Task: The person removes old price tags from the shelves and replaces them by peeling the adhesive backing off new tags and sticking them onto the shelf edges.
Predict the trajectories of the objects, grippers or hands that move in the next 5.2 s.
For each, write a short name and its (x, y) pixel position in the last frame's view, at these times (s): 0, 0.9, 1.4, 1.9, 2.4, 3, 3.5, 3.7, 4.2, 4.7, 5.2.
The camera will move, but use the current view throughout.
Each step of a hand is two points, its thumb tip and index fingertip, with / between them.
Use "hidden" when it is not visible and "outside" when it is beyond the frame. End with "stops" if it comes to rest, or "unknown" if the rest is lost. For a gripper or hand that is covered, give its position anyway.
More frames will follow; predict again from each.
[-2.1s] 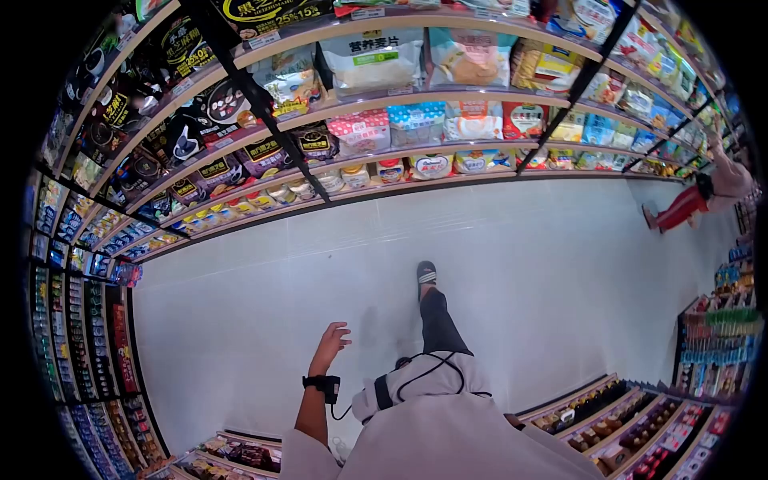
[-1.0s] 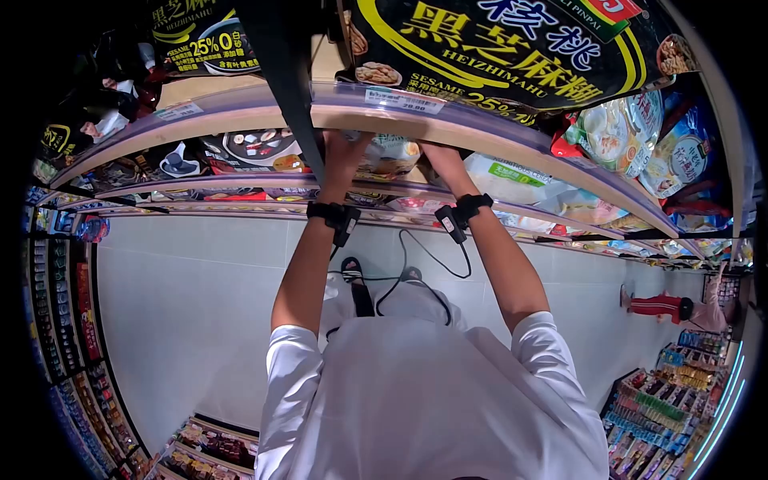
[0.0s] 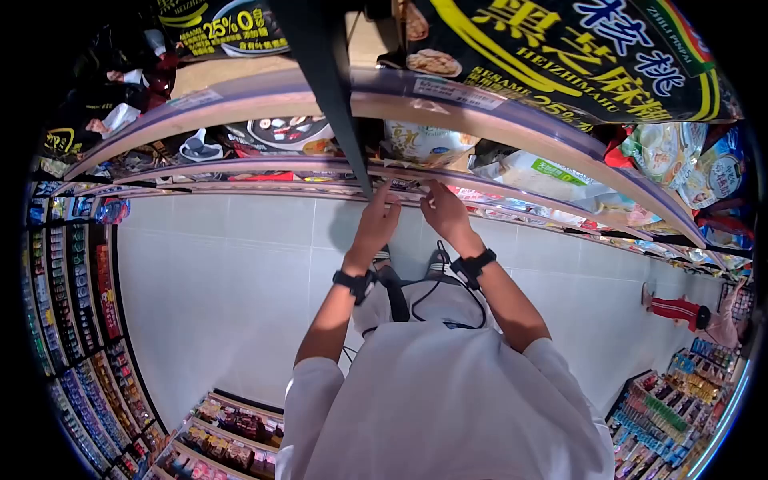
white and orange price tag: hidden hidden hidden (405, 219) (524, 367) outside (467, 478) (468, 476) (478, 464) (476, 445) (464, 424)
left hand: (397, 201)/(384, 173) (386, 181)/(386, 162) (384, 167)/(387, 160) (395, 225)/(396, 224) (525, 341)/(509, 344) outside (476, 469)/(471, 465) (477, 465)/(479, 464) (491, 446)/(488, 441) (478, 429)/(478, 423) (469, 405)/(466, 402)
right hand: (427, 201)/(427, 181) (407, 176)/(408, 170) (400, 174)/(405, 165) (414, 242)/(422, 238) (543, 385)/(540, 379) outside outside outside outside/(476, 479) (478, 466)/(472, 461) (468, 449)/(466, 446)

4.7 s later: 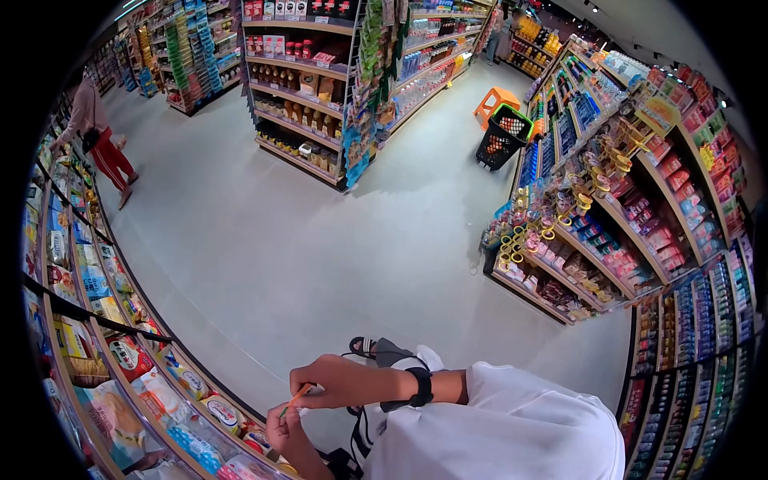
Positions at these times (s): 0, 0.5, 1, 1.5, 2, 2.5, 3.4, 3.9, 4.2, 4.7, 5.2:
white and orange price tag: (296, 400) (302, 434) (304, 455) (345, 430) (400, 415) (497, 409) (529, 445) (554, 437) (573, 423) (563, 428) (499, 452)
left hand: (289, 407)/(288, 401) (293, 440)/(296, 429) (295, 455)/(294, 448) (332, 431)/(330, 417) (387, 412)/(387, 408) (495, 406)/(491, 403) (512, 448)/(510, 449) (542, 437)/(541, 441) (561, 423)/(560, 426) (555, 432)/(552, 430) (499, 466)/(492, 463)
right hand: (298, 402)/(305, 396) (305, 425)/(307, 419) (307, 448)/(310, 438) (346, 424)/(347, 414) (409, 416)/(407, 406) (503, 400)/(502, 398) (538, 449)/(530, 445) (564, 436)/(555, 433) (584, 422)/(576, 418) (575, 423)/(563, 422) (503, 448)/(496, 445)

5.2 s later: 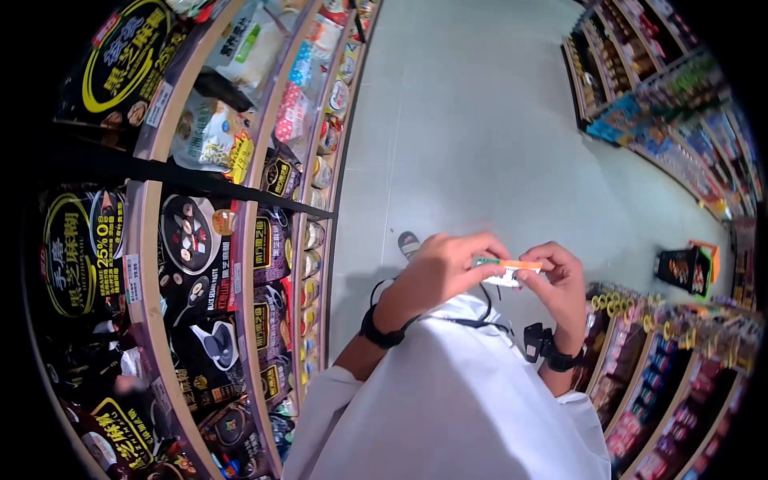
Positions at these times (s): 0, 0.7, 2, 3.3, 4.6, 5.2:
white and orange price tag: (506, 270) (252, 156) hidden hidden hidden hidden
left hand: (486, 278)/(488, 265) (258, 174)/(240, 172) (270, 156)/(261, 156) (401, 58)/(401, 62) (252, 78)/(245, 94) (289, 58)/(272, 58)
right hand: (510, 277)/(511, 266) (257, 138)/(254, 134) (264, 149)/(249, 148) (313, 29)/(307, 34) (276, 21)/(273, 18) (283, 44)/(281, 42)

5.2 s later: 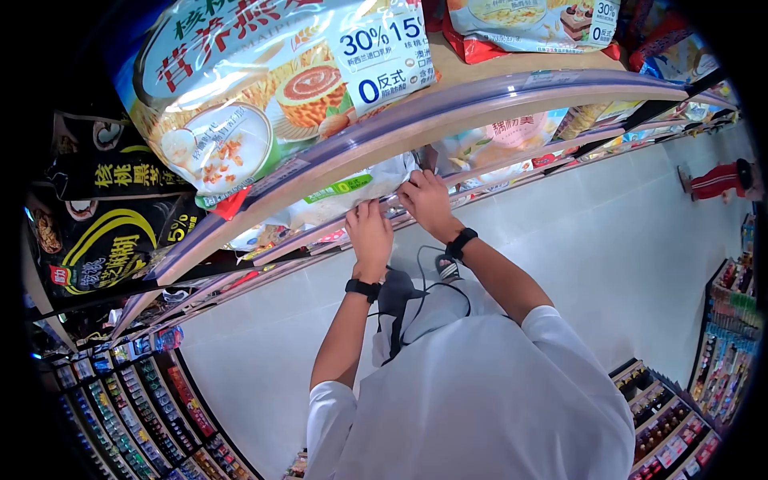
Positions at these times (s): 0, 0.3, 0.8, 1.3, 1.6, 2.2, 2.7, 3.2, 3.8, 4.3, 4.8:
white and orange price tag: hidden hidden hidden hidden hidden hidden hidden hidden hidden (382, 210) (392, 225)
left hand: (384, 220)/(375, 197) (384, 223)/(380, 200) (381, 220)/(382, 203) (384, 205)/(379, 203) (380, 205)/(376, 204) (378, 206)/(376, 203) (378, 205)/(375, 196) (379, 205)/(377, 202) (388, 200)/(384, 197) (388, 202)/(384, 200) (400, 225)/(397, 221)
right hand: (402, 197)/(404, 192) (402, 200)/(405, 194) (402, 202)/(406, 194) (428, 248)/(427, 246) (446, 251)/(443, 248) (488, 290)/(490, 286) (494, 411)/(492, 411) (504, 410)/(502, 411) (535, 321)/(528, 322) (522, 353)/(517, 355) (530, 335)/(525, 336)

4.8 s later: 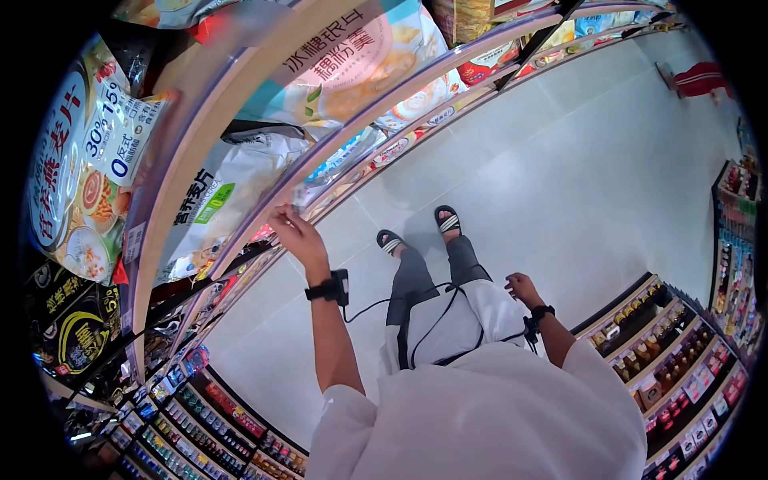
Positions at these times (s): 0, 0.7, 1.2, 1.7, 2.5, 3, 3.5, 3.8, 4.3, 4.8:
white and orange price tag: (284, 212) (396, 280) (373, 303) (305, 336) (262, 341) (267, 324) (272, 189) (273, 186) (273, 190) (273, 192)
left hand: (293, 209)/(289, 207) (387, 273)/(388, 270) (358, 300)/(358, 296) (298, 334)/(293, 330) (252, 337)/(261, 330) (253, 324)/(262, 315) (276, 221)/(259, 202) (279, 216)/(261, 198) stops
right hand: (508, 276)/(504, 278) (400, 272)/(403, 267) (374, 292)/(376, 290) (304, 332)/(301, 329) (262, 337)/(260, 334) (269, 317)/(267, 311) (286, 181)/(280, 176) (288, 178)/(281, 174) (285, 182)/(275, 180) (286, 191)/(274, 183)

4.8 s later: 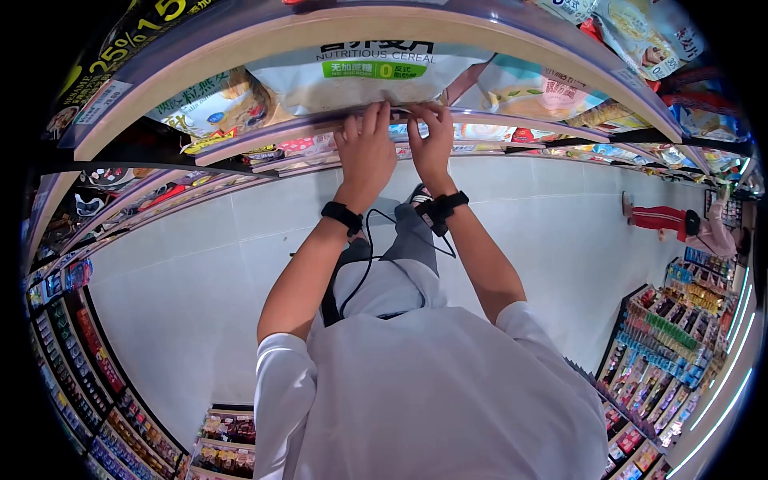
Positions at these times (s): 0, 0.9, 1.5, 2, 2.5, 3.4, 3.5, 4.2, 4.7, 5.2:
left hand: (382, 142)/(382, 108) (390, 146)/(403, 112) (387, 150)/(390, 129) (420, 135)/(421, 124) (508, 113)/(464, 67) (556, 145)/(551, 129) (559, 140)/(554, 134) (589, 132)/(585, 126) (594, 136)/(594, 127) (595, 138)/(591, 127)
right hand: (412, 121)/(413, 107) (406, 143)/(411, 111) (416, 150)/(416, 127) (454, 150)/(451, 138) (569, 135)/(566, 135) (558, 202)/(552, 201) (566, 214)/(561, 214) (614, 134)/(613, 132) (601, 135)/(603, 132) (599, 136)/(602, 132)

